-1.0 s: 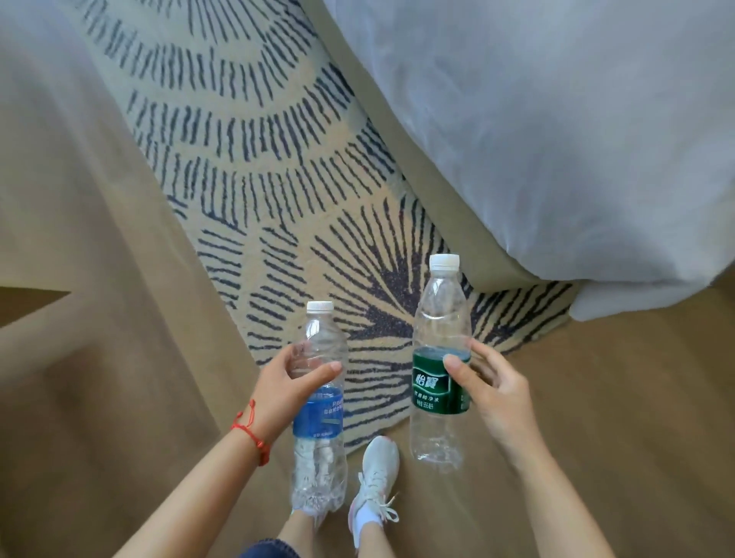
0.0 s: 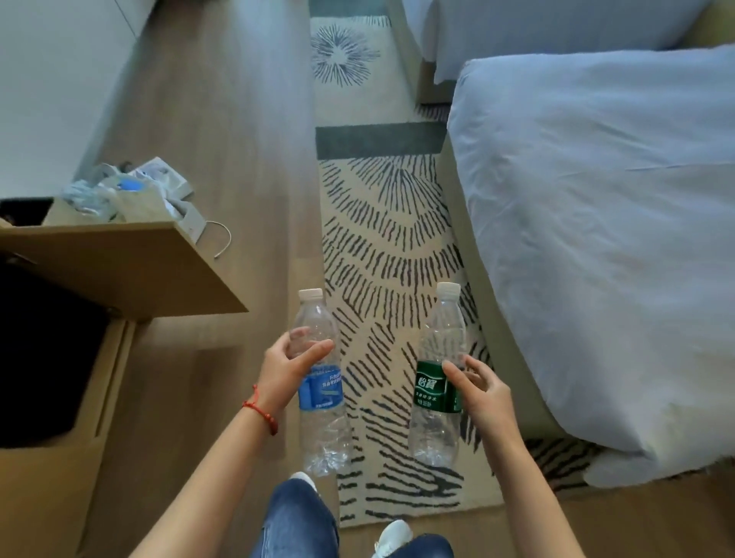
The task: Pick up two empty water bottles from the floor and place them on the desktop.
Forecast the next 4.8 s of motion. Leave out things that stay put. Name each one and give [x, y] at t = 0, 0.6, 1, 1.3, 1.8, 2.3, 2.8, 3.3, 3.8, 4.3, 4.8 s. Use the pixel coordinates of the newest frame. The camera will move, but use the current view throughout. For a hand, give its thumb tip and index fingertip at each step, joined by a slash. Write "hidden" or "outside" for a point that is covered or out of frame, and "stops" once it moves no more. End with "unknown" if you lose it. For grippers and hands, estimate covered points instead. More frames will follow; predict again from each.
clear water bottle with blue label: [319, 384] [131, 331] [91, 260] [54, 198] outside outside outside outside outside outside outside
clear water bottle with green label: [439, 379] [264, 284] [207, 193] [172, 140] [29, 130] outside outside outside outside outside outside
left hand: [328, 343]/[316, 327] [124, 287]/[121, 278] [76, 214]/[67, 219] [10, 136]/[32, 175] outside outside outside outside outside outside outside
right hand: [444, 365]/[455, 350] [256, 264]/[284, 254] [194, 171]/[218, 166] [160, 119]/[178, 116] [8, 109]/[31, 109] outside outside outside outside outside outside

